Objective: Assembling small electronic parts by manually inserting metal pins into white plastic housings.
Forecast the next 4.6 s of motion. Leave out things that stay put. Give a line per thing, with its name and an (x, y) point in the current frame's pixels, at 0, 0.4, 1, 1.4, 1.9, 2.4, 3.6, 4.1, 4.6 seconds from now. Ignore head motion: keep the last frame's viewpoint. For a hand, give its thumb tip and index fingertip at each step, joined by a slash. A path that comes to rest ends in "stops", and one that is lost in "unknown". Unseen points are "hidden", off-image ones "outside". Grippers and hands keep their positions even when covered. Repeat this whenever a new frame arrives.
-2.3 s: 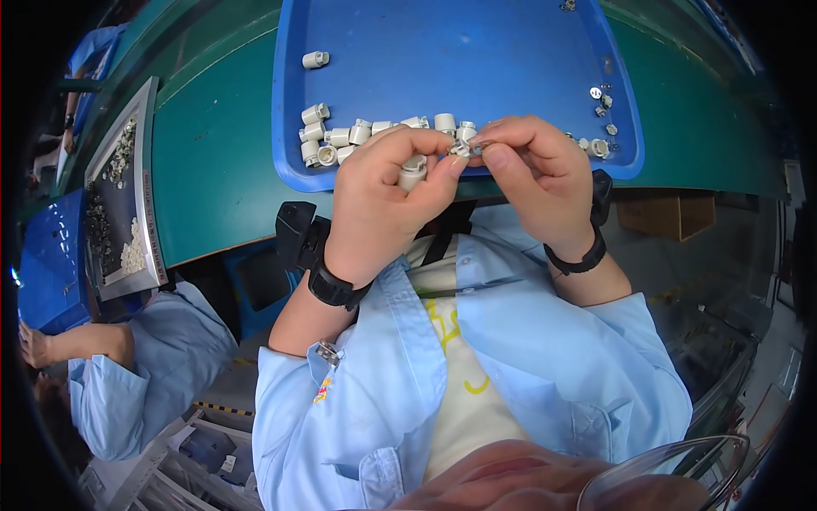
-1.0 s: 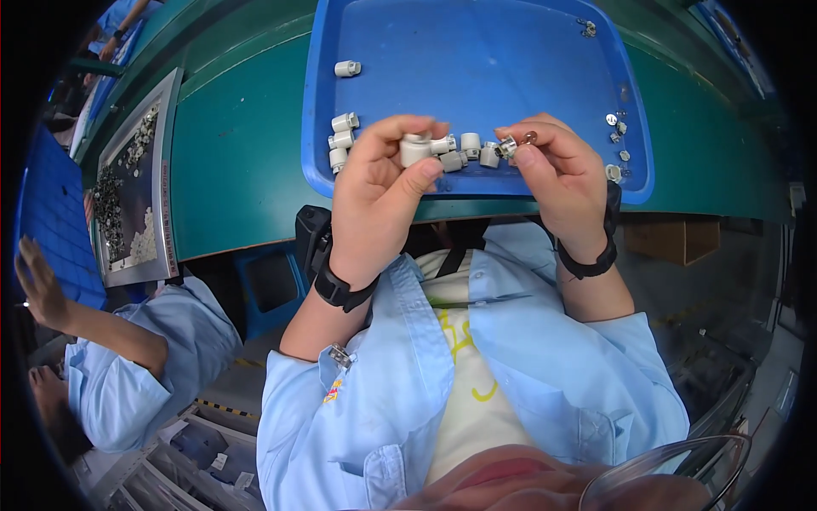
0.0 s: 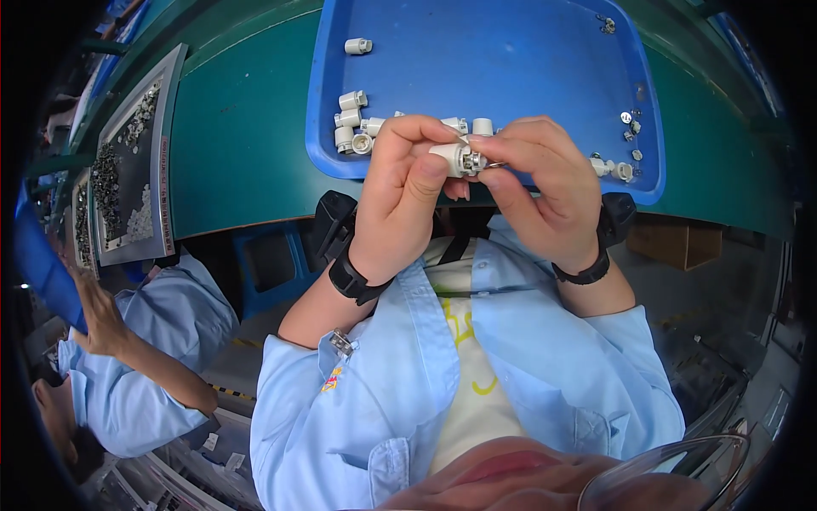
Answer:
white plastic housing: (448, 160) (499, 168) (595, 189) (584, 205) (551, 202) (505, 217) (451, 199) (408, 50) (426, 9)
metal pin insert: (474, 161) (503, 166) (570, 185) (563, 201) (537, 199) (507, 209) (469, 195) (435, 91) (452, 74)
left hand: (433, 153)/(448, 136) (475, 167)/(479, 149) (548, 182)/(541, 164) (533, 193)/(532, 174) (512, 202)/(510, 182) (489, 215)/(482, 191) (459, 206)/(446, 188) (420, 90)/(415, 83) (429, 40)/(438, 52)
right hand: (489, 172)/(478, 141) (516, 180)/(512, 146) (573, 199)/(587, 168) (564, 215)/(581, 189) (540, 214)/(551, 188) (508, 231)/(516, 198) (476, 201)/(478, 178) (444, 93)/(450, 80) (443, 88)/(462, 62)

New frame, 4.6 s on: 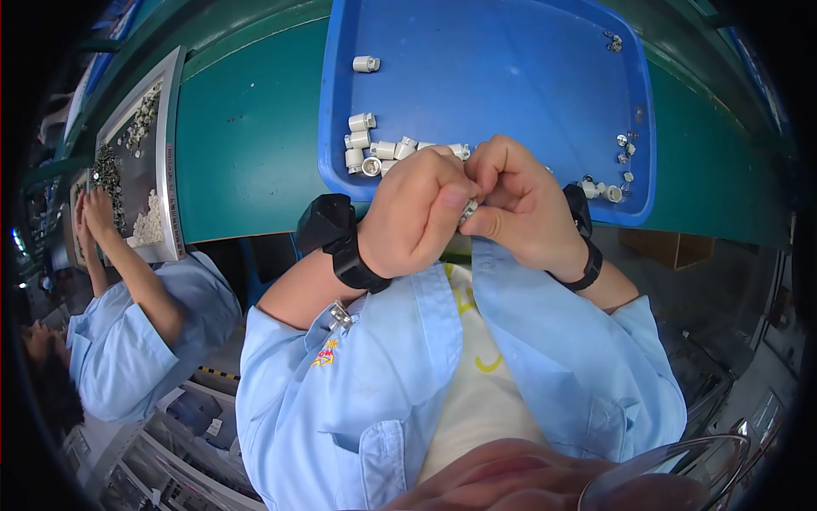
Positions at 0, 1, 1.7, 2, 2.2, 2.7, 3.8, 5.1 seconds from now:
white plastic housing: (465, 210) (527, 156) outside hidden hidden hidden hidden hidden
metal pin insert: (471, 208) (520, 147) hidden hidden hidden hidden hidden hidden
left hand: (456, 177)/(461, 181) (498, 180)/(484, 137) (451, 86)/(439, 45) unknown
right hand: (463, 223)/(479, 189) (522, 186)/(503, 137) unknown

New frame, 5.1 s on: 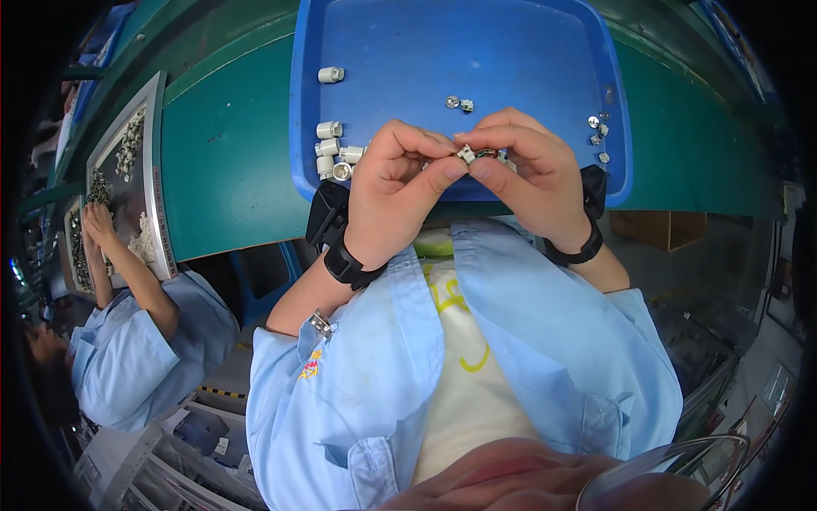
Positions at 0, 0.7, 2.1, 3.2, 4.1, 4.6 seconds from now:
white plastic housing: hidden hidden (470, 157) (480, 182) (457, 170) outside
metal pin insert: (467, 155) (514, 106) (491, 161) (501, 182) (473, 166) outside
left hand: (454, 167)/(447, 144) (433, 155)/(433, 134) (474, 174)/(475, 136) (487, 201)/(479, 159) (470, 195)/(456, 163) (381, 102)/(364, 71)
right hand: (478, 163)/(467, 143) (519, 118)/(517, 97) (503, 174)/(499, 150) (512, 204)/(516, 188) (484, 178)/(465, 151) outside

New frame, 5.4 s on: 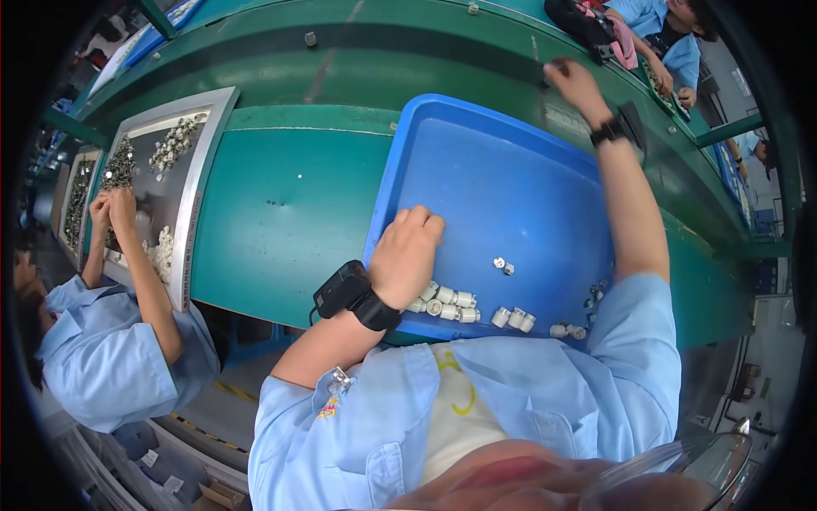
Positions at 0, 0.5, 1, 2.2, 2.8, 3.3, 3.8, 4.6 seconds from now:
white plastic housing: (575, 143) (562, 101) (562, 101) hidden hidden hidden hidden hidden
white plastic housing: hidden hidden hidden hidden hidden (495, 307) (482, 308) (485, 322)
metal pin insert: (509, 268) (519, 253) (512, 307) (497, 313) (505, 316) (520, 305) (506, 308) (491, 318)
left hand: (434, 240)/(439, 233) (468, 286)/(473, 270) (537, 400)/(544, 389) (559, 357)/(553, 362) (551, 356)/(549, 350) (542, 354)/(551, 328) (532, 337)/(539, 341) (522, 344)/(528, 354)
right hand: (546, 76)/(552, 71) (534, 308)/(537, 289) (551, 410)/(561, 395) (564, 361)/(568, 353) (560, 368)/(567, 354) (564, 357)/(570, 341) (549, 361)/(556, 347) (526, 368)/(534, 360)

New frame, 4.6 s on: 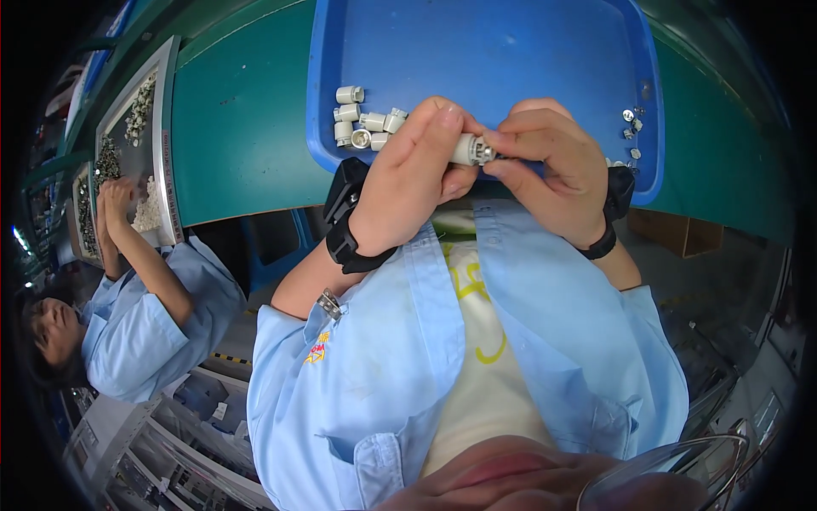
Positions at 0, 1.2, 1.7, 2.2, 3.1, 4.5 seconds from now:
white plastic housing: (465, 148) (472, 168) (476, 181) (460, 167) (344, 115) hidden
metal pin insert: (483, 151) (482, 167) (482, 181) (467, 167) (349, 111) hidden
left hand: (450, 112)/(478, 137) (463, 150)/(474, 147) (472, 168)/(468, 161) (444, 155)/(450, 147) (319, 92)/(354, 87) (395, 77)/(389, 52)
right hand: (489, 173)/(490, 143) (487, 185)/(496, 166) (484, 188)/(498, 161) (476, 176)/(482, 142) (344, 127)/(332, 75) (565, 89)/(554, 56)

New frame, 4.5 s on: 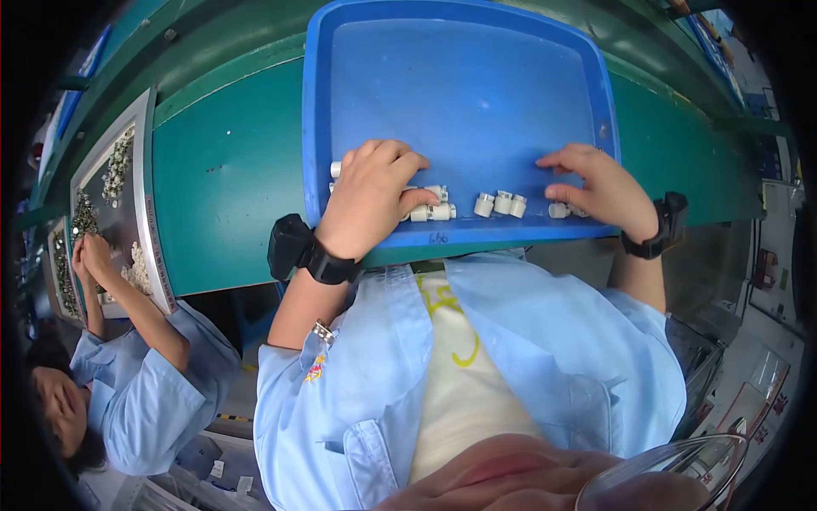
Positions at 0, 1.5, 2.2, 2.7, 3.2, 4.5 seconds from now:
white plastic housing: hidden (491, 235) (474, 240) (526, 224) (656, 243) (655, 248)
metal pin insert: hidden (560, 215) (505, 237) (558, 215) (682, 244) (670, 245)
left hand: (426, 190)/(420, 167) (508, 243)/(512, 228) (503, 248)/(503, 227) (552, 226)/(550, 205) (664, 242)/(658, 224) (664, 247)/(657, 230)
right hand: (552, 194)/(543, 165) (557, 224)/(560, 205) (522, 238)/(521, 224) (581, 229)/(585, 221) (700, 264)/(699, 257) (681, 260)/(678, 253)

